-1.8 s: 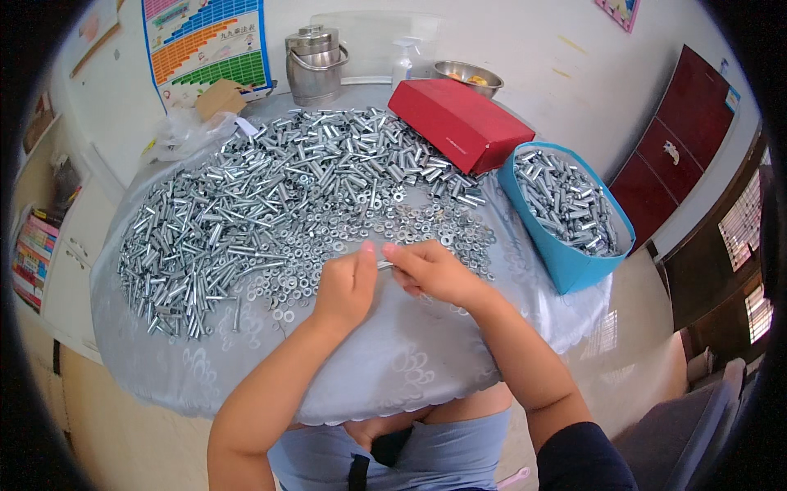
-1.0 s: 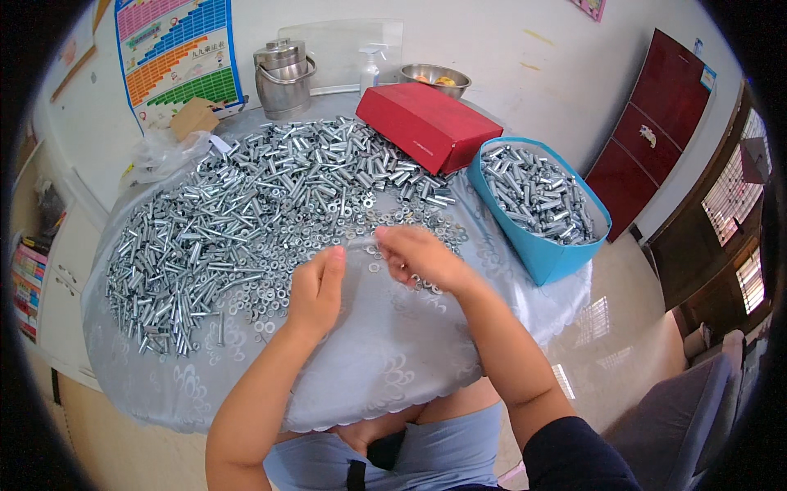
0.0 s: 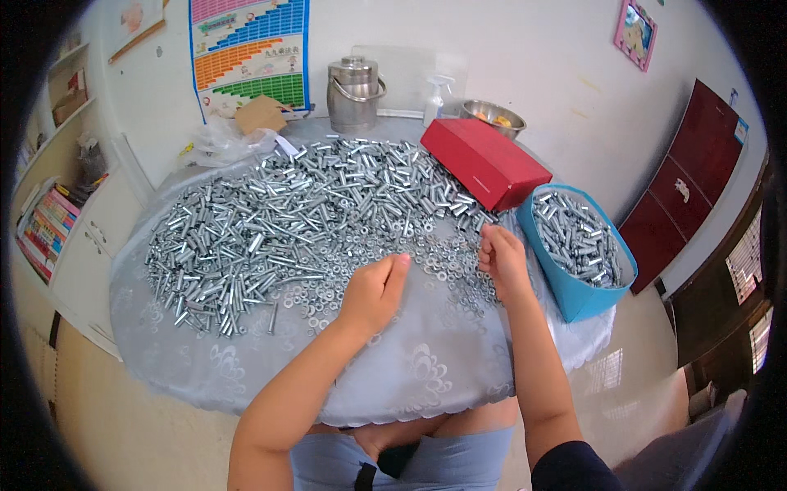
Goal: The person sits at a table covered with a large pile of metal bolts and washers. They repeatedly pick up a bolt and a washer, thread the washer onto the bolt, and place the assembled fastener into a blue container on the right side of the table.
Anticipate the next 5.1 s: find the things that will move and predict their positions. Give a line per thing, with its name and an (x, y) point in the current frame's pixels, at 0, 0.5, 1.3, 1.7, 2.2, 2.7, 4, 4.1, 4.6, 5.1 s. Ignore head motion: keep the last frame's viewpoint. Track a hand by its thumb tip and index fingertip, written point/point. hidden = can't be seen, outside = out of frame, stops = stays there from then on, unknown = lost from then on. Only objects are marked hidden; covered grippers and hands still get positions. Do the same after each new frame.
silver threaded bolt: hidden hidden hidden hidden (282, 209) (340, 226) (353, 243) (359, 245) (361, 247) (382, 253)
silver metal sleeve: hidden hidden hidden hidden (329, 210) (382, 240) (390, 250) (393, 252) (385, 254) (394, 255)
left hand: (405, 260)/(394, 281) (334, 247)/(323, 238) (303, 268)/(303, 262) (303, 247)/(301, 245) (275, 212)/(271, 210) (339, 224)/(342, 229) (341, 232)/(344, 240) (344, 232)/(347, 240) (352, 237)/(355, 242) (378, 249)/(382, 264)
right hand: (485, 226)/(483, 236) (412, 255)/(418, 254) (411, 204)/(416, 207) (359, 205)/(354, 200) (332, 214)/(336, 202) (380, 252)/(385, 242) (388, 260)/(391, 248) (389, 261)/(393, 248) (385, 265)/(386, 251) (385, 258)/(387, 240)

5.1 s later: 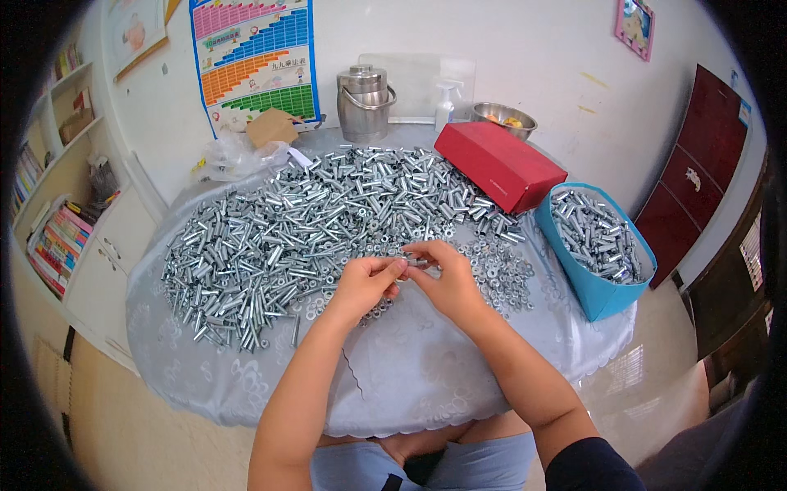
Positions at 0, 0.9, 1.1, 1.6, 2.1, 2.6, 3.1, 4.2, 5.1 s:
silver threaded bolt: (403, 261) (353, 250) (352, 250) (362, 252) (389, 260) (390, 263) (372, 253) (385, 260) (384, 258)
silver metal sleeve: (416, 263) (354, 249) (353, 249) (364, 251) (391, 260) (392, 262) (373, 252) (387, 260) (385, 257)
flat silver washer: hidden (395, 275) (394, 274) (399, 281) (407, 259) (404, 259) (383, 247) hidden hidden
left hand: (400, 258)/(404, 273) (348, 238)/(345, 270) (344, 240)/(343, 270) (351, 238)/(350, 271) (375, 243)/(380, 277) (378, 246)/(383, 280) (361, 240)/(359, 271) (372, 244)/(379, 277) (373, 244)/(377, 273)
right hand: (408, 267)/(409, 249) (408, 274)/(404, 266) (407, 280)/(401, 270) (403, 284)/(404, 274) (411, 256)/(410, 253) (411, 255)/(411, 251) (408, 264)/(408, 258) (414, 256)/(415, 251) (411, 263)/(405, 248)

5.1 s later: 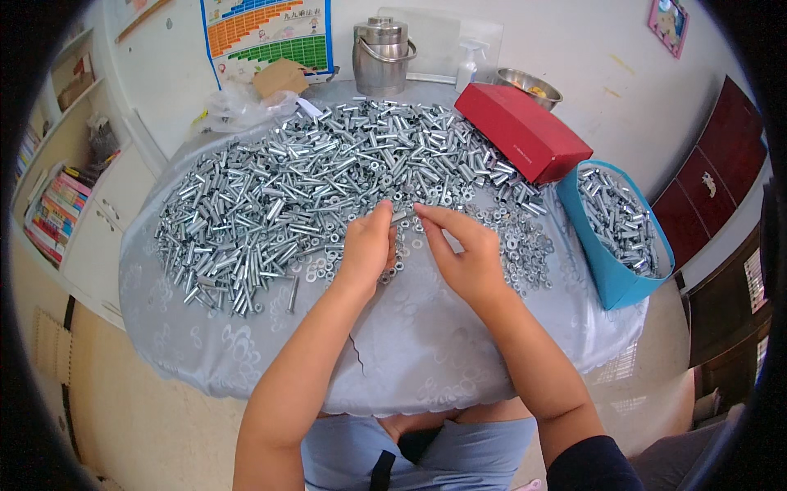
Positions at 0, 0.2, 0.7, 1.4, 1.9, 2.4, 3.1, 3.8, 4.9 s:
silver threaded bolt: (398, 217) (404, 220) (411, 221) (413, 221) (408, 222) (401, 221) (402, 219) (406, 216) (413, 229)
silver metal sleeve: (400, 216) (405, 219) (412, 220) (414, 221) (408, 222) (403, 221) (403, 217) (407, 215) (414, 229)
flat silver washer: hidden (415, 215) (422, 215) hidden hidden hidden hidden (417, 212) (424, 228)
silver hex nut: hidden hidden hidden hidden hidden (419, 224) (425, 207) (427, 209) (429, 228)
left hand: (386, 200)/(389, 234) (391, 202)/(392, 236) (403, 205)/(388, 238) (406, 207)/(389, 240) (401, 206)/(384, 239) (395, 202)/(378, 239) (392, 204)/(385, 234) (394, 201)/(381, 234) (401, 207)/(396, 250)
right hand: (429, 225)/(424, 208) (426, 226)/(427, 209) (429, 220)/(430, 211) (433, 214)/(434, 211) (432, 210)/(430, 210) (434, 232)/(425, 219) (429, 218)/(426, 201) (429, 219)/(424, 203) (434, 211)/(456, 252)

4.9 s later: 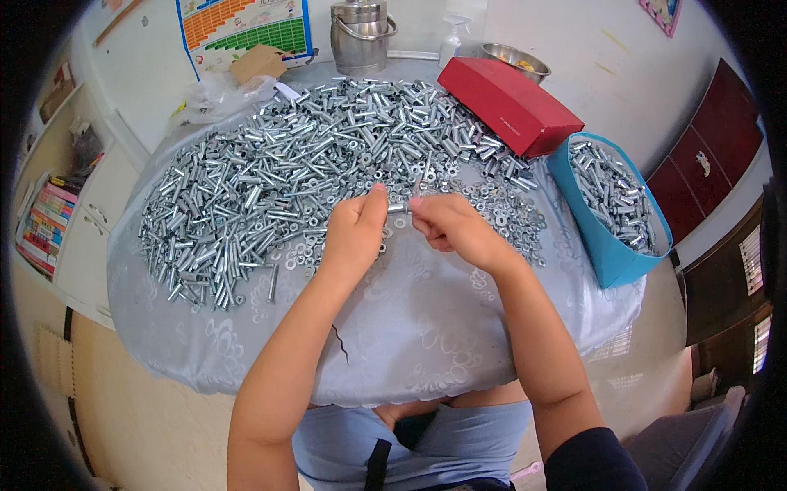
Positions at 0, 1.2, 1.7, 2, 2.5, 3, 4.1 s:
silver threaded bolt: (395, 209) (399, 212) (404, 219) (411, 224) (394, 221) (403, 217) (572, 129)
silver metal sleeve: (396, 209) (399, 212) (404, 219) (411, 224) (394, 221) (403, 217) (572, 125)
flat silver washer: (406, 207) hidden hidden (421, 227) hidden hidden (568, 141)
silver hex nut: (411, 206) (414, 212) (416, 222) (425, 227) hidden hidden (566, 146)
right hand: (416, 188)/(441, 232) (407, 217)/(420, 236) (406, 211)/(419, 242) (411, 198)/(417, 235) (402, 203)/(409, 242) (408, 205)/(415, 231) (580, 143)/(555, 145)

